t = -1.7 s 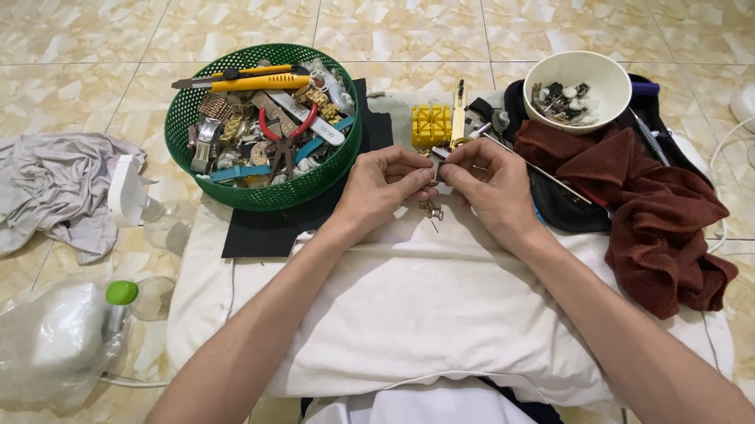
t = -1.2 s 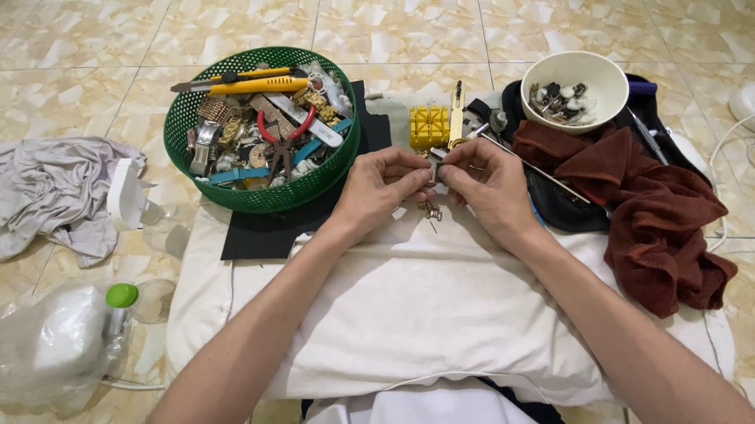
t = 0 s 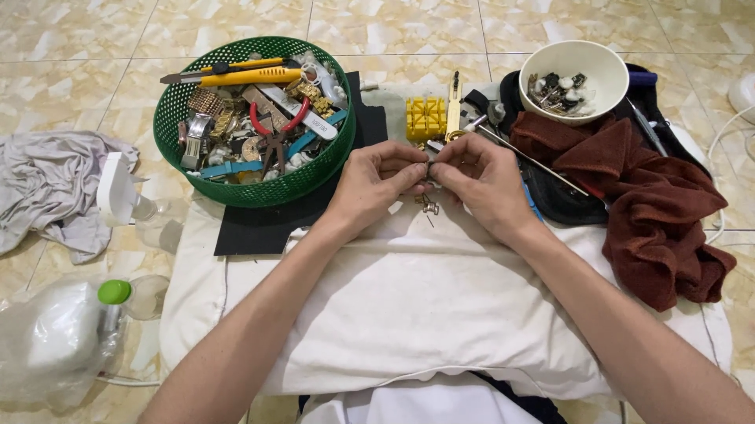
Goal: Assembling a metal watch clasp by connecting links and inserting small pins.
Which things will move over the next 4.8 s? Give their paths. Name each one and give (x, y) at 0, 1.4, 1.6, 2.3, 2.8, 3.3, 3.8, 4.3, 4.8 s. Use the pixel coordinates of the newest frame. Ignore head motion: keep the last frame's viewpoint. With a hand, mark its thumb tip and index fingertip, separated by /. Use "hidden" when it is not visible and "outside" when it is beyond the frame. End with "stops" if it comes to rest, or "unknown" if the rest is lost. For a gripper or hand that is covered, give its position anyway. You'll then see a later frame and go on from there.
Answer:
left hand: (423, 169)/(430, 154) (424, 168)/(431, 156) (425, 170)/(431, 157) (423, 166)/(429, 151) (424, 173)/(428, 160) (421, 175)/(420, 166) (421, 172)/(418, 162) (423, 165)/(430, 147) (427, 173)/(428, 152)

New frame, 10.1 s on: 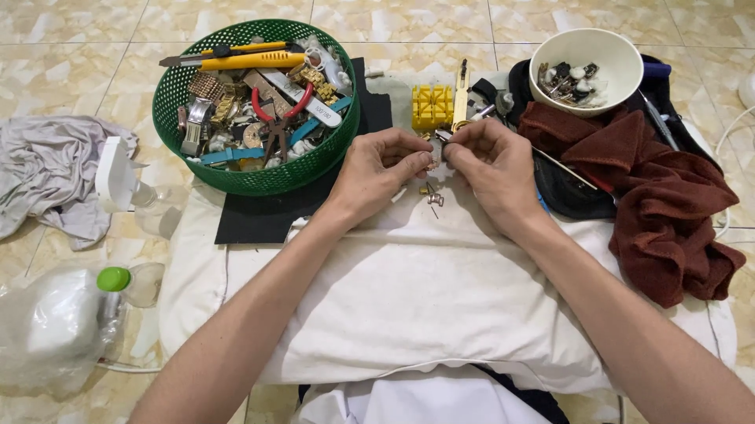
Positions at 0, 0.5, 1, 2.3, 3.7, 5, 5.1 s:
right hand: (452, 149)/(453, 140) (441, 160)/(442, 151) (439, 162)/(440, 152) (441, 155)/(441, 147) (439, 162)/(441, 153) (437, 160)/(439, 152) (439, 155)/(442, 147)

